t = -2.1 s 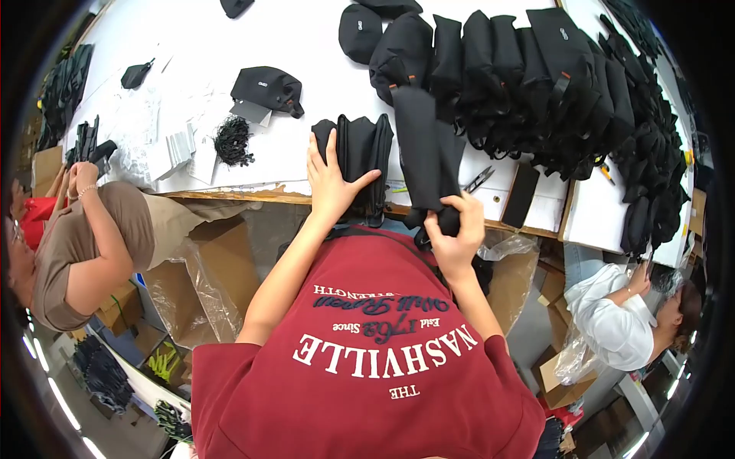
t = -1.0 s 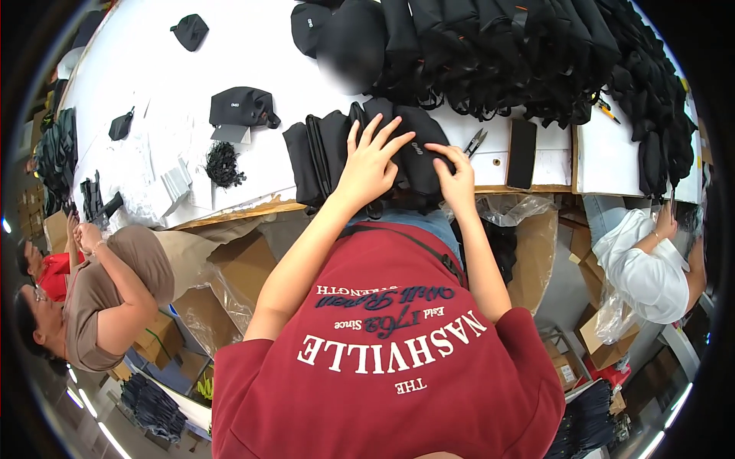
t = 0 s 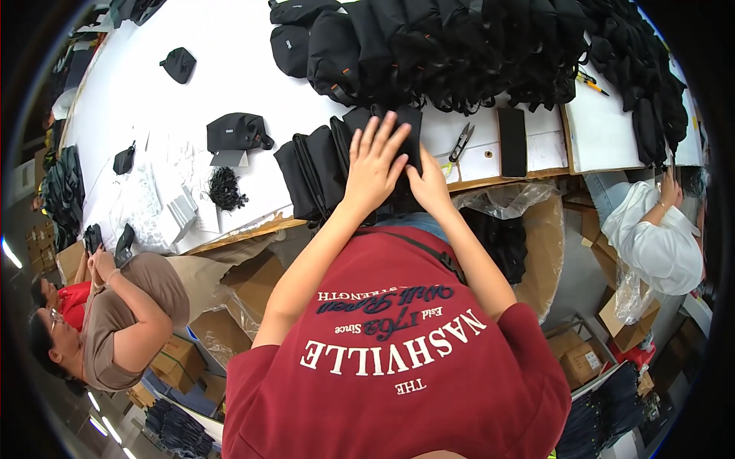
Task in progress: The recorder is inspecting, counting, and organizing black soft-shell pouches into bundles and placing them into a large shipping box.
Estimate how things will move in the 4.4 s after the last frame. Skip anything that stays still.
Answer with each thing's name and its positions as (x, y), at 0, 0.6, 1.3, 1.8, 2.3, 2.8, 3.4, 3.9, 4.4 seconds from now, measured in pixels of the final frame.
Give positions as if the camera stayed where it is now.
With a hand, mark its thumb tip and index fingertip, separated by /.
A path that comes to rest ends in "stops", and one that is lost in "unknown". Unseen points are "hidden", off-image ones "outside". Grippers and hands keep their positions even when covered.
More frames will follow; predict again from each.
flat black pouch: hidden hidden outside (455, 139) (418, 139) (425, 148) stops
pair of black pouches: hidden hidden hidden hidden hidden outside (597, 69) (571, 27) (546, 167)
left hand: (405, 157)/(400, 127) (413, 162)/(411, 130) (407, 162)/(407, 132) (407, 162)/(408, 131) (429, 168)/(435, 138) (425, 166)/(428, 140) stops
right hand: (407, 166)/(416, 139) (416, 177)/(429, 159) outside (466, 166)/(458, 152) (431, 158)/(431, 152) (534, 19)/outside (580, 97)/(594, 86) (555, 45)/(572, 43) (523, 205)/(540, 200)

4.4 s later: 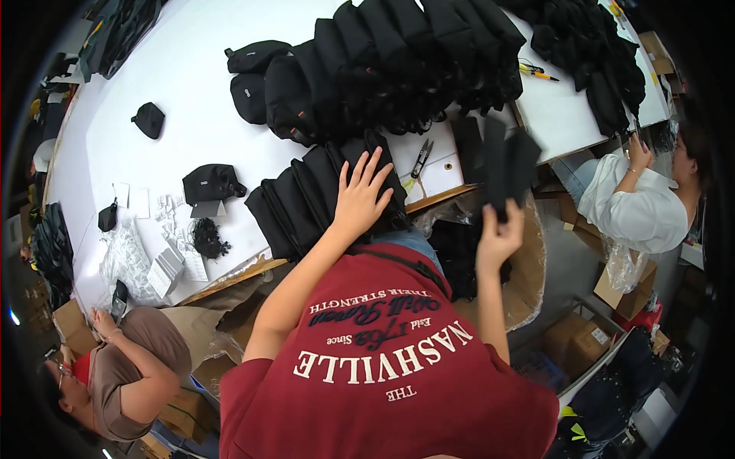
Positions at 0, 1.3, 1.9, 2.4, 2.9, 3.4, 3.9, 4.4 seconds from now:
bundle of black pouches: (322, 195) (334, 194) (327, 200) (258, 243) (236, 375) (244, 381) (258, 327) (268, 315)
pair of black pouches: (505, 166) (402, 162) (388, 178) (335, 198) (241, 323) (235, 348) (252, 298) (261, 289)
left hand: (390, 192)/(389, 165) (289, 214)/(263, 214) (298, 230)/(282, 222) (241, 285)/(232, 271) (261, 382)/(251, 373) (261, 385)/(263, 382) (270, 329)/(272, 325) (281, 320)/(289, 329)
right hand: (489, 207)/(505, 199) (397, 182)/(415, 153) (374, 212)/(385, 190) (314, 259)/(322, 228) (259, 353)/(249, 330) (243, 364)/(242, 352) (261, 313)/(254, 299) (269, 295)/(262, 283)

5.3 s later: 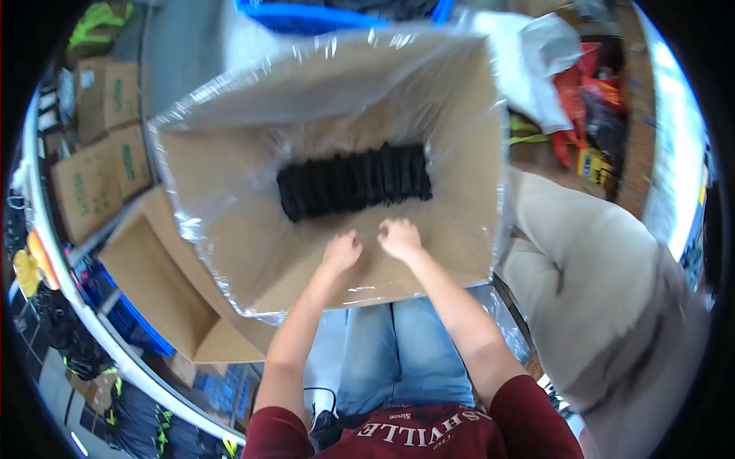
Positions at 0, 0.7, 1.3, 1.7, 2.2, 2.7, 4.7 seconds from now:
black zip pouch with loop: (568, 373) (568, 373) (568, 373) (568, 373) (569, 351) (569, 414) (548, 456)
paper tag cards: (564, 377) (564, 377) (564, 377) (564, 377) (557, 352) (552, 423) (548, 452)
left hand: (359, 244)/(358, 238) (416, 327)/(423, 323) (474, 373)/(472, 372) (491, 378)/(489, 377) (514, 386)/(515, 382) (560, 419)/(568, 422) (534, 451)/(539, 447)
right hand: (379, 236)/(381, 232) (440, 362)/(438, 354) (441, 374)/(443, 370) (513, 393)/(510, 387) (551, 352)/(569, 348) (555, 417)/(562, 405) (552, 439)/(550, 441)

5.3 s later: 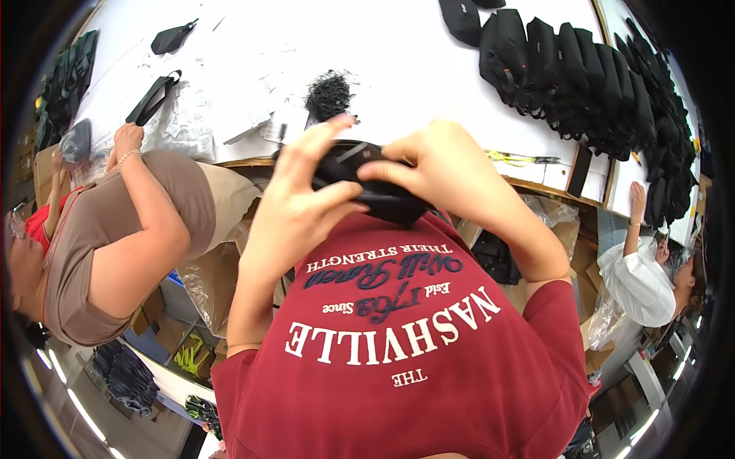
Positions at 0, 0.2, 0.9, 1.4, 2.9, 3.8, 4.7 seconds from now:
black zip pouch with loop: (362, 181) (355, 188) (396, 160) (420, 162) (382, 100) (350, 134) (364, 93)
left hand: (359, 206)/(350, 186) (358, 210)/(355, 194) (307, 49)/(321, 45) (317, 131)/(315, 123) (361, 101)/(369, 94) (361, 60)/(385, 56) outside/(383, 4)
right hand: (368, 172)/(390, 168) (384, 212)/(399, 189) (436, 199)/(446, 189) (451, 206)/(461, 197) (455, 201)/(435, 197) (394, 73)/(400, 58) (388, 122)/(392, 114)

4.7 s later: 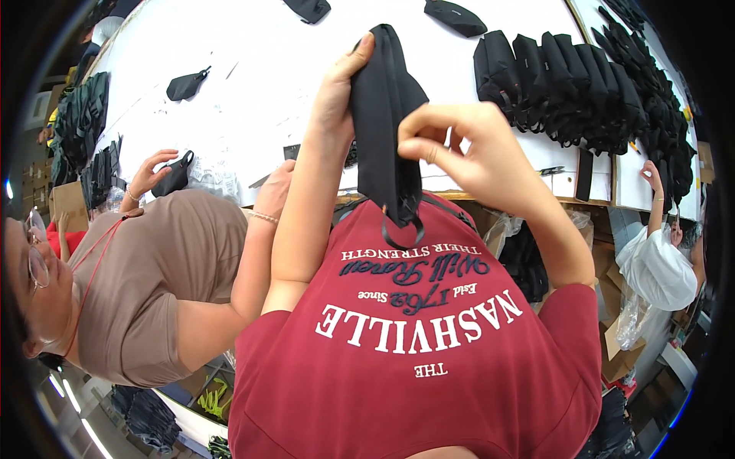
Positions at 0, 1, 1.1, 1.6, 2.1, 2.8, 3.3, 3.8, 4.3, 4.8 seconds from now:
black zip pouch with loop: (386, 126) (341, 122) (343, 117) (432, 112) (478, 148) (480, 142) stops
black zip pouch with loop: (417, 92) (417, 92) (417, 92) (393, 96) (385, 98) (418, 100) (442, 106) (454, 172) (455, 162) (410, 133)
left hand: (360, 36)/(388, 45) (283, 36)/(303, 36) (280, 36)/(301, 36) (380, 40)/(391, 49) (397, 108)/(377, 117) (453, 131)/(446, 125) (397, 110)/(389, 107) (431, 165)/(436, 149) (430, 156)/(444, 144) (412, 138)/(400, 122)
right hand: (409, 150)/(411, 143) (457, 171)/(443, 220) (465, 167)/(448, 217) (463, 167)/(467, 122) (484, 148)/(491, 132) (461, 107)/(439, 102) (493, 127)/(472, 107) (505, 141)/(469, 136) (484, 160)/(482, 128) (437, 104)/(422, 97)

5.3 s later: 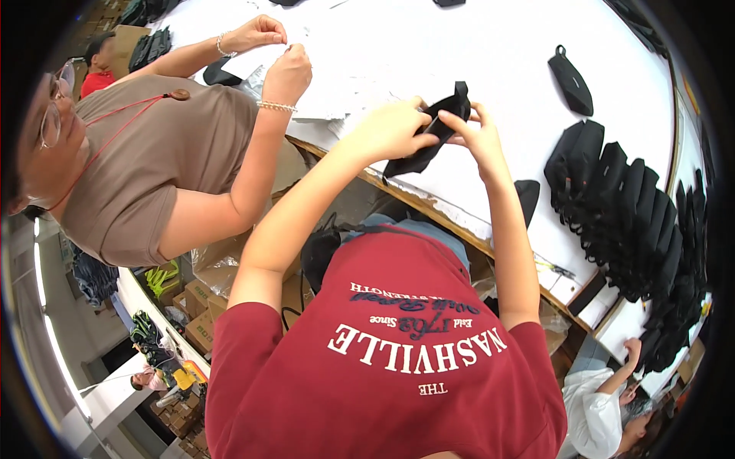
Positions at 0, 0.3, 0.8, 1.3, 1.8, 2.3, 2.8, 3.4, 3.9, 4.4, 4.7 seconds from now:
black zip pouch with loop: (431, 132) (435, 135) (438, 122) (406, 116) (376, 151) (382, 252) (425, 252) (434, 244) (428, 239) (399, 231) (359, 218)
small white sachet: hidden (364, 65) (422, 83) hidden hidden hidden hidden hidden hidden hidden hidden
left hand: (434, 143)/(425, 129) (381, 82)/(372, 76) (421, 86)/(414, 83) (391, 129)/(385, 125) (381, 162)/(386, 139) (358, 231)/(375, 227) (412, 239)/(424, 235) (412, 241)/(426, 239) (411, 237)/(419, 236) (383, 245)/(402, 239) (333, 230)/(360, 218)
right hand: (443, 113)/(457, 103) (457, 118)/(462, 116) (462, 110)/(466, 112) (425, 114)/(431, 110) (402, 156)/(418, 144) (407, 263)/(422, 245) (464, 252)/(467, 249) (481, 253)/(491, 246) (473, 250)/(474, 247) (450, 242)/(453, 241) (404, 228)/(408, 227)

